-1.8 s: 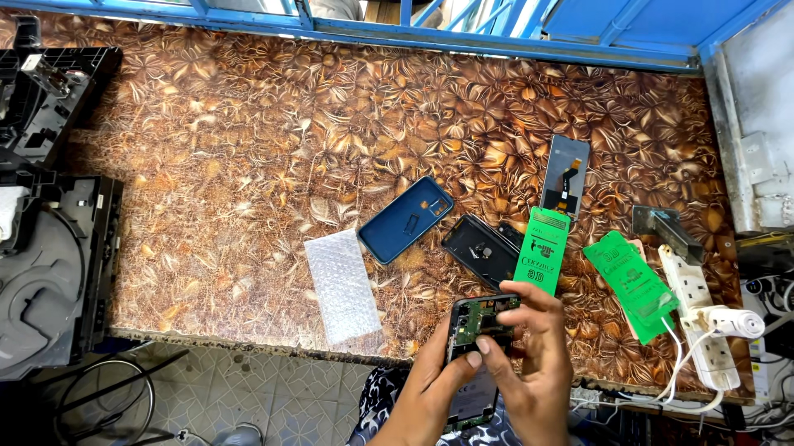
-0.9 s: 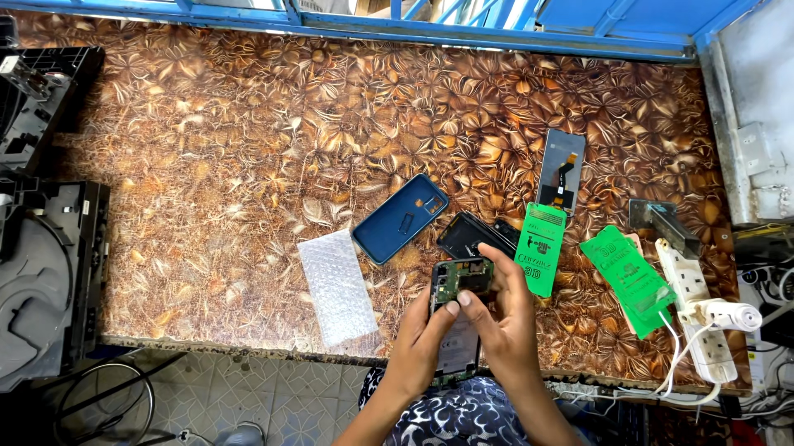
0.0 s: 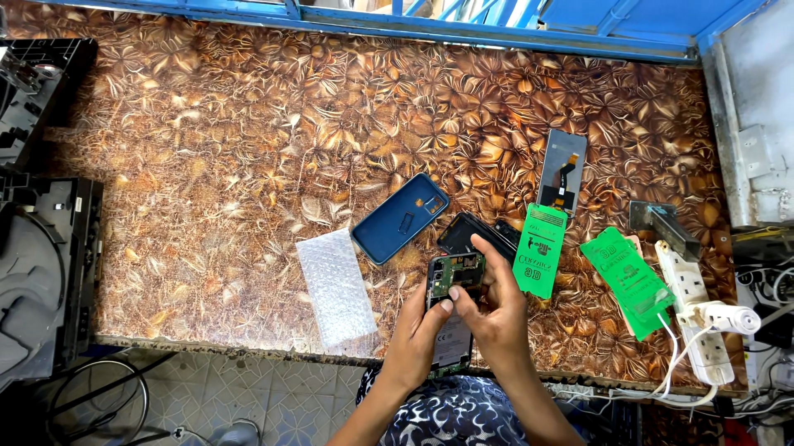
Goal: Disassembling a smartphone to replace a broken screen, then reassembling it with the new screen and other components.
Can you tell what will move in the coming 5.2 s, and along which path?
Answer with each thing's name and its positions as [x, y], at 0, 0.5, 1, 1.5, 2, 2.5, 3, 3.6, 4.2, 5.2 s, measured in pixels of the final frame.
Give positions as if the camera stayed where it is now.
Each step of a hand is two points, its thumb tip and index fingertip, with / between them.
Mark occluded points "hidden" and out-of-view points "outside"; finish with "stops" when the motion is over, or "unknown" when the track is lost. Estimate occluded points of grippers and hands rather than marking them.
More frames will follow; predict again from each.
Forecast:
black smartphone with back cover removed: [452, 315] [454, 319] [454, 322] [455, 323] [456, 323] [462, 325] [465, 332] [466, 329] [467, 331] [473, 336]
left hand: [450, 298]/[465, 274] [454, 302]/[471, 292] [454, 305]/[469, 290] [454, 309]/[472, 283] [454, 311]/[473, 287] [465, 312]/[482, 290] [466, 321]/[487, 298] [469, 322]/[485, 275] [472, 326]/[487, 276] [470, 332]/[494, 294]
right hand: [454, 290]/[474, 239] [458, 290]/[471, 244] [462, 295]/[468, 245] [456, 296]/[470, 244] [457, 297]/[470, 245] [468, 299]/[485, 250] [475, 319]/[485, 254] [476, 313]/[485, 253] [478, 316]/[486, 254] [482, 320]/[500, 259]

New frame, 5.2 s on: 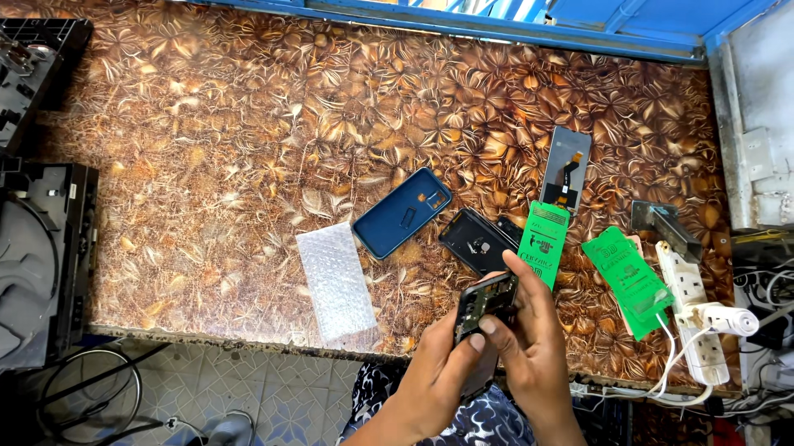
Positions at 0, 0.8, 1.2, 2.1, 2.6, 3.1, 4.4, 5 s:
black smartphone with back cover removed: [480, 334] [470, 330] [472, 330] [477, 330] [481, 330] [483, 333] [541, 416] [515, 397]
left hand: [479, 331]/[503, 292] [469, 336]/[484, 290] [472, 334]/[493, 284] [480, 334]/[496, 285] [481, 345]/[497, 286] [478, 355]/[496, 288] [523, 429]/[554, 368] [482, 414]/[544, 358]
right hand: [489, 319]/[508, 256] [480, 341]/[484, 324] [483, 344]/[487, 325] [493, 354]/[484, 323] [498, 346]/[489, 330] [499, 347]/[495, 340] [585, 413]/[577, 418] [519, 404]/[534, 413]

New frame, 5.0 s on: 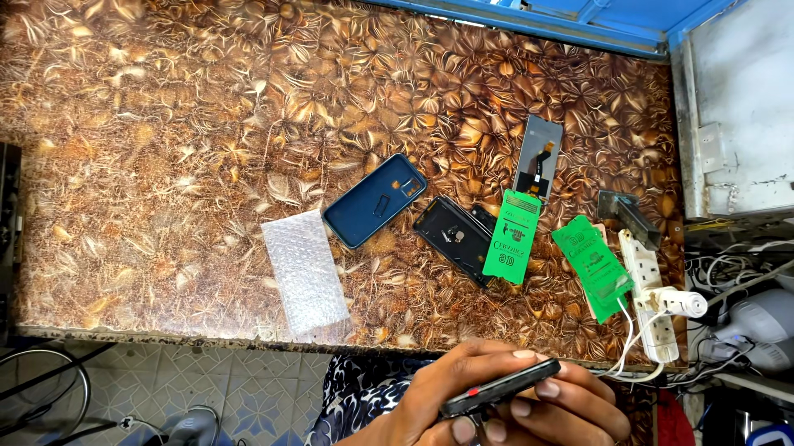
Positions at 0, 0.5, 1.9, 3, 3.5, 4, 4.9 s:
black smartphone with back cover removed: [496, 396] [499, 408] [470, 334] [441, 303] [441, 304] [452, 313] [456, 316]
left hand: [469, 423]/[527, 358] [466, 429]/[530, 371] [467, 334]/[489, 289] [435, 294]/[461, 268] [436, 292]/[462, 271] [446, 305]/[474, 279] [446, 327]/[471, 295]
right hand: [498, 400]/[512, 409] [507, 402]/[533, 405] [475, 335]/[483, 269] [443, 284]/[450, 240] [443, 284]/[448, 241] [456, 303]/[468, 261] [459, 325]/[458, 278]

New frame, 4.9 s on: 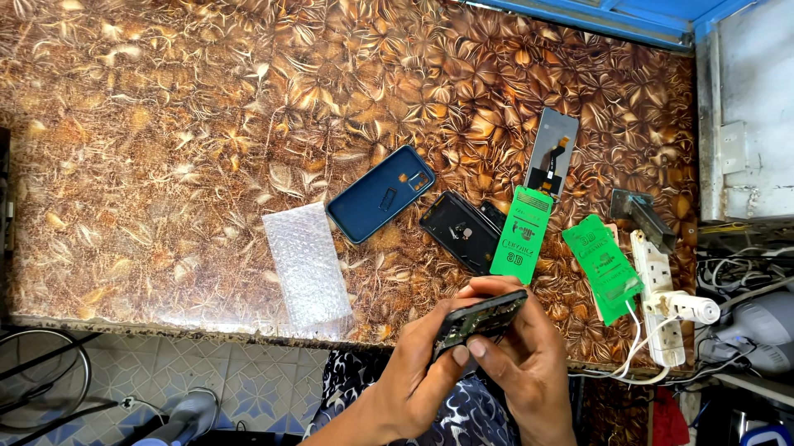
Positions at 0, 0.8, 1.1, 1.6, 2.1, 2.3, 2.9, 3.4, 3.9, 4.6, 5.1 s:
black smartphone with back cover removed: [474, 332] [477, 335] [468, 329] [466, 328] [451, 333] [439, 331] [444, 329] [410, 292] [427, 309] [408, 360] [414, 349]
left hand: [466, 347]/[490, 309] [470, 349]/[494, 304] [464, 337]/[488, 290] [462, 337]/[485, 298] [443, 325]/[467, 300] [430, 307]/[446, 296] [439, 311]/[454, 303] [369, 268]/[419, 241] [388, 303]/[413, 235] [387, 330]/[389, 347] [383, 354]/[395, 333]
right hand: [476, 342]/[474, 288] [476, 335]/[478, 306] [464, 327]/[469, 284] [461, 325]/[459, 294] [459, 322]/[458, 263] [470, 310]/[450, 274] [468, 303]/[458, 282] [410, 353]/[407, 295] [450, 346]/[444, 311] [461, 406]/[429, 361] [450, 385]/[431, 348]

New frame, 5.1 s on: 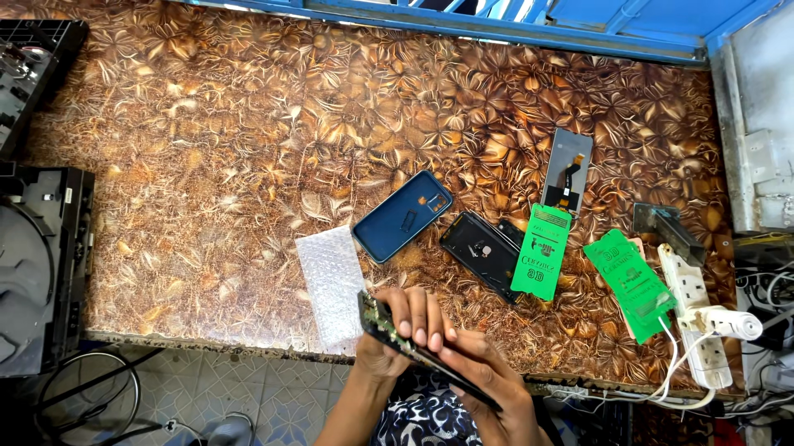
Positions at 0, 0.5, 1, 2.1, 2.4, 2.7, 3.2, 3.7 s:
black smartphone with back cover removed: [424, 351] [424, 334] [416, 324] [430, 328] stops
left hand: [393, 352]/[405, 335] [406, 307]/[413, 309] [415, 304]/[420, 311] [434, 306]/[437, 305] [439, 306]/[437, 302] [438, 306]/[440, 302] [440, 305]/[439, 300] [440, 305]/[438, 296]
right hand: [460, 387]/[441, 352] [449, 396]/[432, 335] [431, 344]/[432, 323] [454, 323]/[453, 329] [456, 321]/[457, 330] stops

